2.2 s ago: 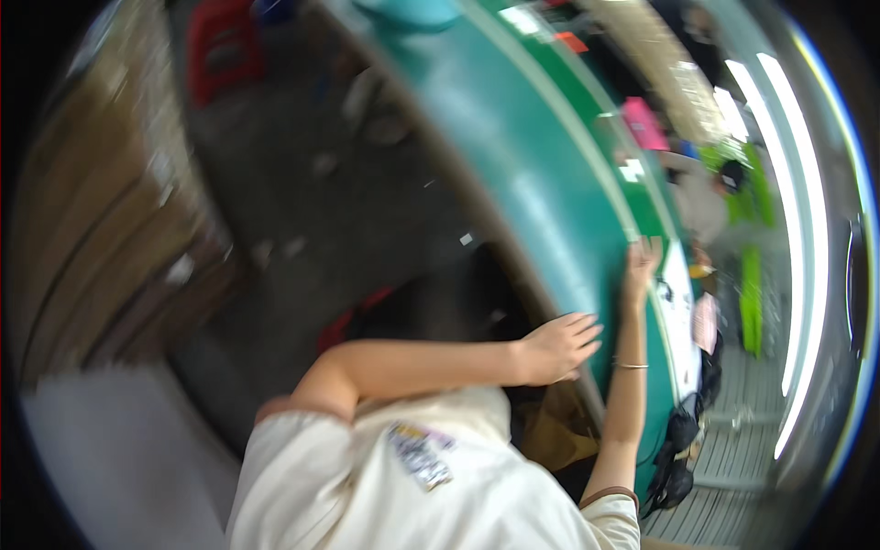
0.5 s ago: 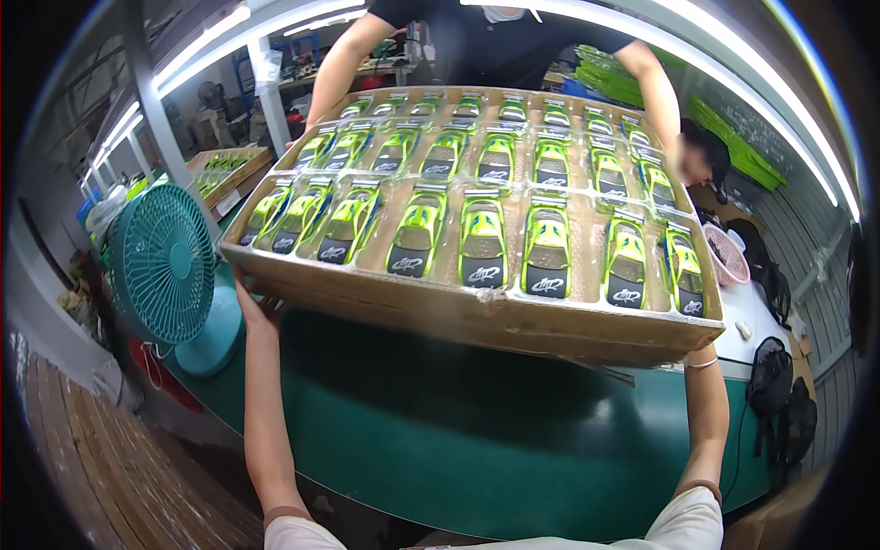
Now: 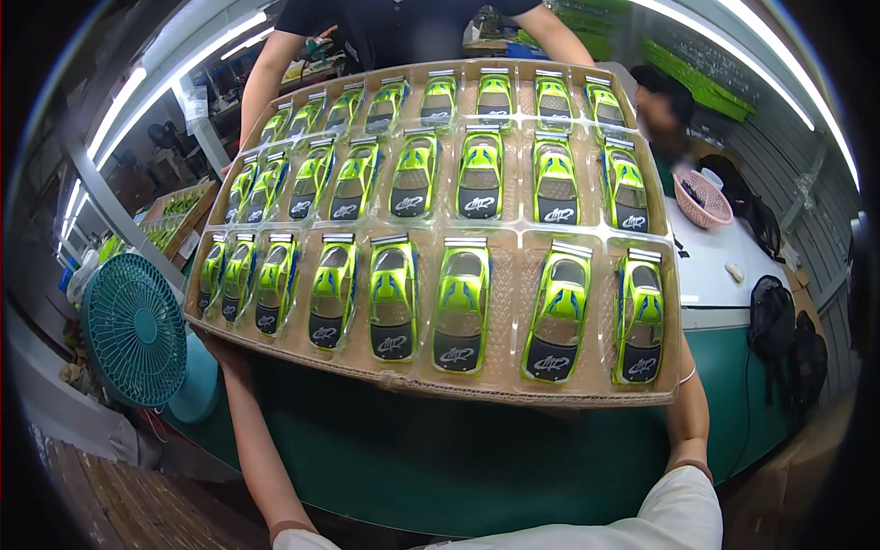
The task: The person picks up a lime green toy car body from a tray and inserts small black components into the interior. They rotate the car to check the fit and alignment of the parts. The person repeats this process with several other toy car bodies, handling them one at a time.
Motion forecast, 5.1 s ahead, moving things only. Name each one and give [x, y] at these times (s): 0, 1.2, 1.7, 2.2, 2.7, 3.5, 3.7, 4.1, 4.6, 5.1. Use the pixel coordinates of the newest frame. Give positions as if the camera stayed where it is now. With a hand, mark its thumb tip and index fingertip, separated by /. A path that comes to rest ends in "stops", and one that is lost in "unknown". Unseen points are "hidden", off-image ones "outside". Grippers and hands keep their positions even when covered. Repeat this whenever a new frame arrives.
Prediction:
stack of cardboard trays of toy car bodies: [433, 231] [444, 248] [436, 253] [464, 254] stops
lime green toy car body: [639, 315] [641, 309] [617, 302] [658, 298] stops
lime green toy car body: [557, 312] [549, 319] [520, 299] [578, 301] stops
left hand: [193, 315]/[208, 287] [190, 325]/[202, 316] [187, 317]/[198, 309] [266, 391]/[255, 358] [617, 480]/[644, 459] [606, 484]/[615, 475] [606, 483]/[616, 472] [613, 477]/[616, 469] [658, 388]/[672, 370] [628, 277]/[652, 283]
right hand: [679, 250]/[638, 249] [657, 246]/[613, 252] [629, 227]/[586, 229] [685, 289]/[685, 272] [734, 349]/[728, 339] [715, 330]/[710, 332] [716, 328]/[711, 328] [710, 319]/[705, 317] stops

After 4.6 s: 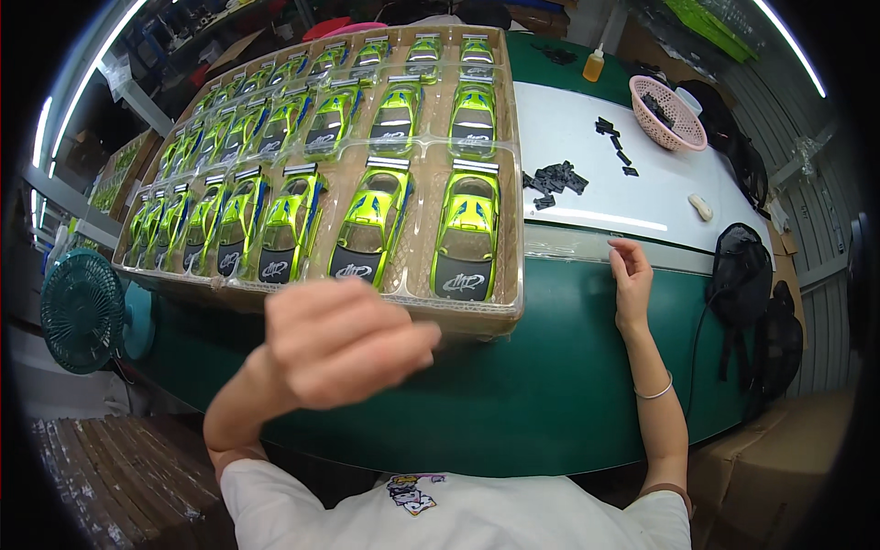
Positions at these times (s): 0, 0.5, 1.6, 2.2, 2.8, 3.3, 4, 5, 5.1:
lime green toy car body: [467, 234] [467, 234] [737, 274] [658, 282] [655, 356] [625, 371] [610, 381] [611, 382] [620, 374]
small black plastic piece: hidden hidden hidden [568, 181] [656, 362] [640, 386] [635, 394] [635, 394] hidden
left hand: [423, 342]/[428, 329] [452, 204]/[487, 211] [726, 232]/[694, 255] [540, 191]/[538, 185] [641, 372]/[660, 345] [617, 386]/[638, 371] [607, 393]/[631, 384] stops
right hand: [612, 252]/[609, 245] [616, 253]/[612, 245] [759, 309]/[726, 221] [651, 297]/[667, 264] [630, 369]/[696, 341] [616, 387]/[672, 346] [602, 402]/[660, 347] [615, 416]/[658, 338] [615, 410]/[655, 327]

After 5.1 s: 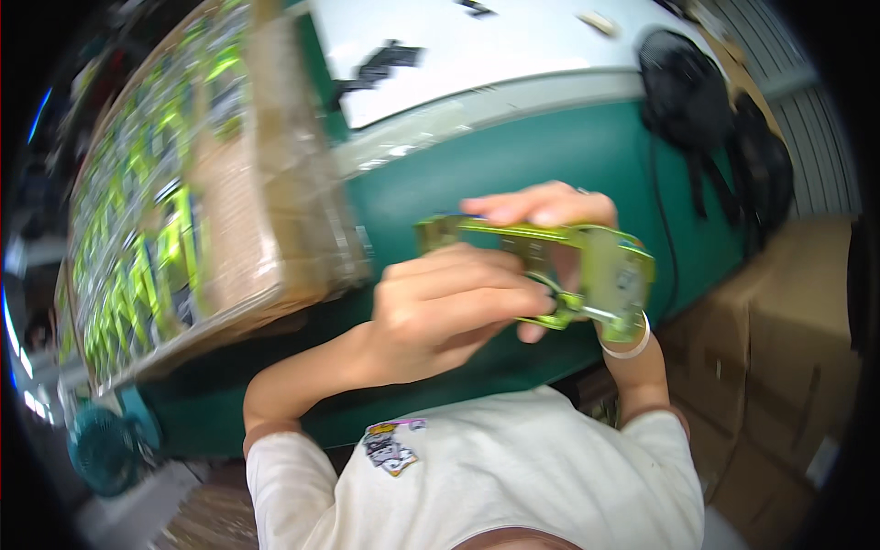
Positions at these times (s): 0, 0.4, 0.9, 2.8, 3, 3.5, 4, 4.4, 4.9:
lime green toy car body: [543, 272] [572, 288] [584, 275] [498, 137] [497, 218] [516, 372] [597, 278] [595, 278] [602, 280]
left hand: [523, 317]/[540, 300] [529, 320]/[537, 235] [555, 323]/[545, 243] [136, 400]/[134, 413] [113, 417]/[112, 416] [475, 414]/[458, 321] [539, 313]/[548, 236] [544, 312]/[547, 232] [536, 320]/[551, 241]
right hand: [521, 344]/[538, 215] [568, 233]/[558, 191] [568, 232]/[591, 229] [504, 90]/[498, 102] [429, 163]/[439, 144] [501, 355]/[527, 324] [567, 256]/[592, 240] [550, 267]/[587, 229] [542, 265]/[582, 240]

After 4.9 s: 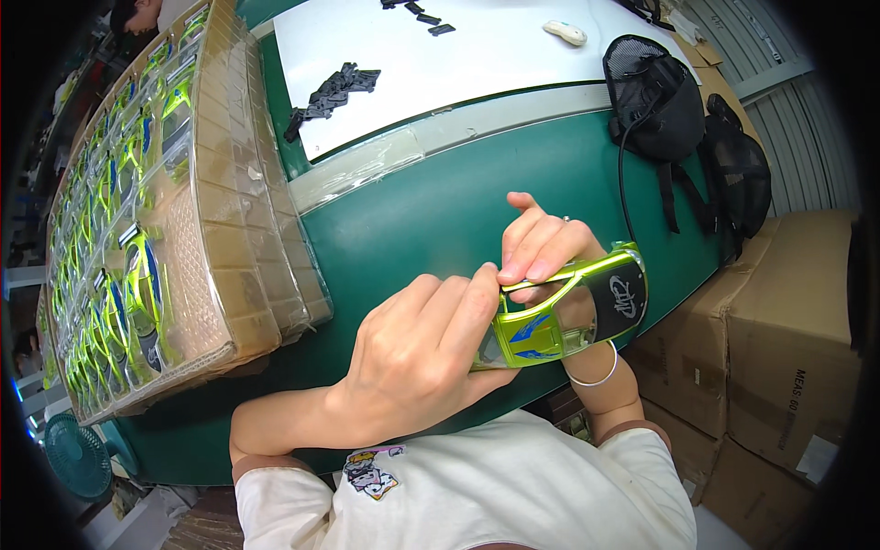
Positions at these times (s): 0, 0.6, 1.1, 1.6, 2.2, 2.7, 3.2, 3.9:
lime green toy car body: [557, 312] [532, 199] [543, 182] [579, 193] [569, 218] [556, 218] [566, 214] [537, 268]
small black plastic piece: [428, 19] [428, 19] [481, 62] [566, 158] [570, 186] [562, 187] [554, 177] hidden
left hand: [492, 353]/[497, 277] [482, 298]/[509, 217] [434, 32]/[437, 23] [554, 162]/[549, 142] [528, 183]/[550, 169] [535, 190]/[548, 174] [542, 192]/[555, 163] [589, 257]/[604, 197]
right hand: [489, 302]/[531, 274] [527, 213]/[506, 157] [521, 220]/[549, 138] [534, 226]/[593, 146] [533, 276]/[570, 164] [510, 265]/[549, 172] [506, 264]/[598, 152] [537, 307]/[631, 244]

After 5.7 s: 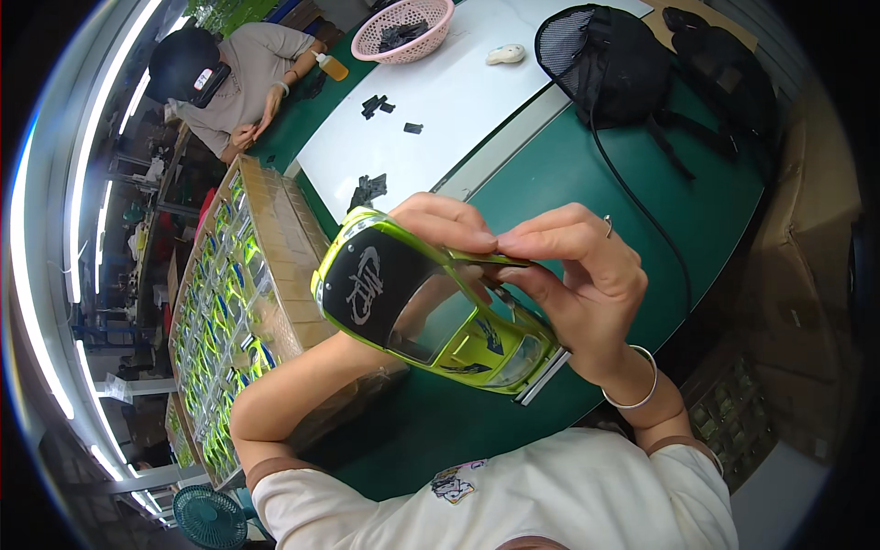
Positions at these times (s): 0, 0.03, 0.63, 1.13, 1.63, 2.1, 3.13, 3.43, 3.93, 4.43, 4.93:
lime green toy car body: [440, 305] [438, 306] [446, 293] [445, 243] [532, 206] [556, 269] [451, 286] [404, 281] [429, 308] [439, 308] [483, 257]
left hand: [484, 278]/[478, 244] [484, 278]/[479, 246] [488, 258]/[486, 228] [477, 223]/[469, 198] [494, 243]/[462, 167] [506, 265]/[488, 227] [446, 260]/[421, 226] [441, 238]/[419, 203] [475, 300]/[456, 256] [475, 280]/[473, 227] [442, 360]/[493, 152]
right hand: [491, 270]/[509, 243] [491, 269]/[510, 243] [496, 261]/[509, 224] [457, 322]/[489, 179] [557, 269]/[512, 166] [548, 376]/[502, 218] [464, 298]/[495, 177] [445, 344]/[492, 208] [479, 280]/[484, 252] [484, 259]/[494, 236] [530, 218]/[539, 192]

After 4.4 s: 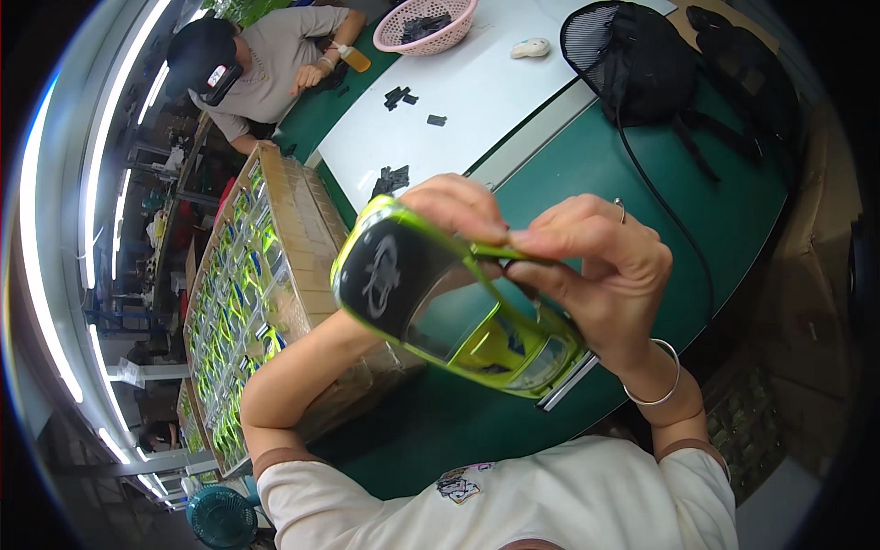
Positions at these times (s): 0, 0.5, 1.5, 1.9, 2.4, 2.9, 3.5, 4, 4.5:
lime green toy car body: [461, 302] [508, 252] [289, 347] [291, 321] stops
lime green toy car body: [272, 346] [272, 346] [272, 346] [285, 365] [400, 154] [541, 160] [536, 249] [537, 241] [525, 254]
small black plastic piece: [436, 120] [436, 120] [436, 120] [436, 120] [438, 121] [440, 123] [537, 282] [487, 228] [507, 258]
left hand: [499, 276]/[499, 220] [462, 358]/[520, 144] [292, 315]/[231, 286] [298, 360]/[271, 359] [406, 196]/[378, 129] [435, 126]/[439, 114] [498, 291]/[500, 279] [448, 230]/[447, 223] [477, 265]/[484, 252]
right hand: [509, 254]/[520, 230] [558, 212]/[569, 186] [502, 235]/[486, 193] [510, 227]/[493, 197] [488, 234]/[459, 184] [542, 168]/[547, 126] [553, 285]/[563, 186] [509, 315]/[521, 178] [549, 184]/[482, 216]

